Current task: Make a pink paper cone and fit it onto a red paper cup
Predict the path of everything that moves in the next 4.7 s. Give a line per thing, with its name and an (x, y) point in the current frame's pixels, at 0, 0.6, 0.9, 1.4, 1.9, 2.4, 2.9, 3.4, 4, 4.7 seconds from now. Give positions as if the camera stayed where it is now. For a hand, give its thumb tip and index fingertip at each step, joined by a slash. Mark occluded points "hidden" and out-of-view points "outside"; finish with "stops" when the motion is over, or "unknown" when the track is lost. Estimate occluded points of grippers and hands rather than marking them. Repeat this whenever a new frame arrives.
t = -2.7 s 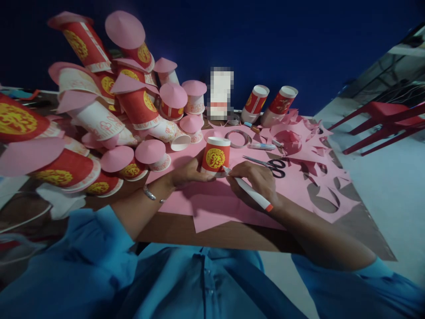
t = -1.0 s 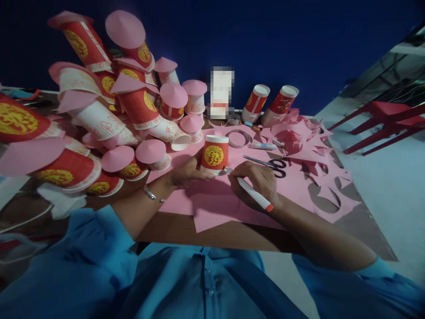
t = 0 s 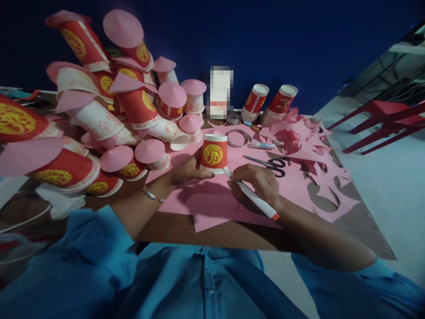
white marker with red end: (254, 197) (246, 193) (251, 194) (248, 196) (247, 199) (246, 199) (244, 198) (246, 198) (244, 198) (246, 193)
right hand: (230, 178)/(230, 181) (224, 182)/(225, 177) (228, 179)/(229, 180) (226, 182)/(226, 184) (225, 185)/(225, 188) (224, 186)/(224, 189) (224, 185)/(224, 189) (225, 184)/(224, 189) (224, 184)/(224, 189) (226, 179)/(227, 183)

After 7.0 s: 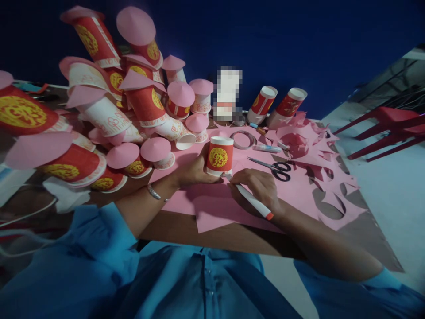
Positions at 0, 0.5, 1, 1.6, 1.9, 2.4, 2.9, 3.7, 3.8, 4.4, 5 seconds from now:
white marker with red end: (250, 198) (249, 200) (257, 193) (252, 196) (252, 197) (251, 196) (257, 190) (248, 199) stops
left hand: (226, 182)/(224, 145) (225, 183)/(224, 147) (223, 174)/(223, 141) (223, 179)/(223, 146) (223, 177)/(224, 142) (227, 179)/(218, 134) (225, 171)/(222, 136) (223, 170)/(218, 136) stops
right hand: (231, 181)/(232, 187) (231, 184)/(231, 189) (235, 178)/(236, 175) (231, 185)/(231, 180) (231, 185)/(232, 182) (231, 184)/(231, 181) (234, 177)/(236, 173) (228, 186)/(228, 185) stops

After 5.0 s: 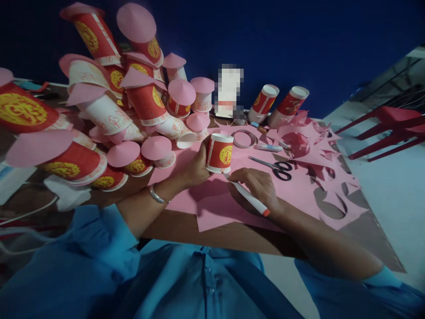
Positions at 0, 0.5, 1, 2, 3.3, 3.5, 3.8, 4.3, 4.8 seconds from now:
right hand: (229, 182)/(229, 184) (230, 183)/(229, 185) (228, 183)/(228, 185) (232, 181)/(232, 175) (227, 186)/(227, 186) (227, 187)/(228, 186) (227, 186)/(227, 185) (230, 180)/(230, 183) (228, 183)/(228, 186)

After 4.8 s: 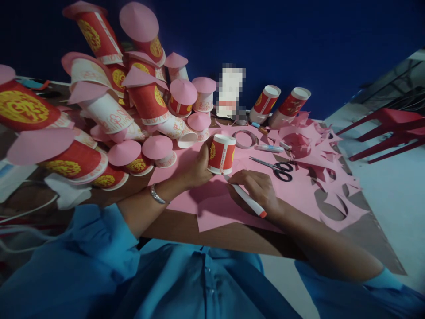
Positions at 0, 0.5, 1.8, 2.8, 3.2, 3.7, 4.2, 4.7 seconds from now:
red paper cup with gold emblem: (222, 154) (222, 154) (224, 158) (219, 150) (224, 157) (231, 150) (227, 150) (227, 149)
white marker with red end: (245, 197) (247, 198) (243, 197) (255, 167) (248, 162) (261, 157) (256, 156) (254, 156)
left hand: (225, 168)/(218, 132) (226, 168)/(218, 134) (225, 170)/(222, 138) (220, 164)/(217, 131) (224, 171)/(221, 133) (222, 171)/(236, 151) (225, 171)/(229, 148) (223, 168)/(229, 150)
right hand: (229, 183)/(229, 186) (230, 184)/(229, 188) (228, 185)/(228, 189) (230, 175)/(241, 154) (226, 177)/(241, 147) (234, 172)/(253, 143) (232, 171)/(248, 142) (231, 173)/(247, 139)

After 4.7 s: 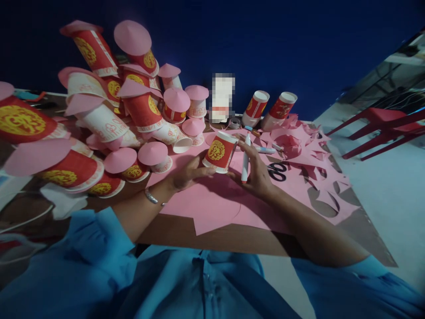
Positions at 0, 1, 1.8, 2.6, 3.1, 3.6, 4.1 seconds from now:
white marker with red end: (246, 159) (245, 195) (243, 194) (242, 194) (248, 194) stops
right hand: (226, 175)/(237, 142) (230, 190)/(229, 180) (230, 187)/(228, 180) (230, 186)/(227, 183) (232, 184)/(231, 185) (233, 183)/(232, 181) (233, 183)/(230, 181)

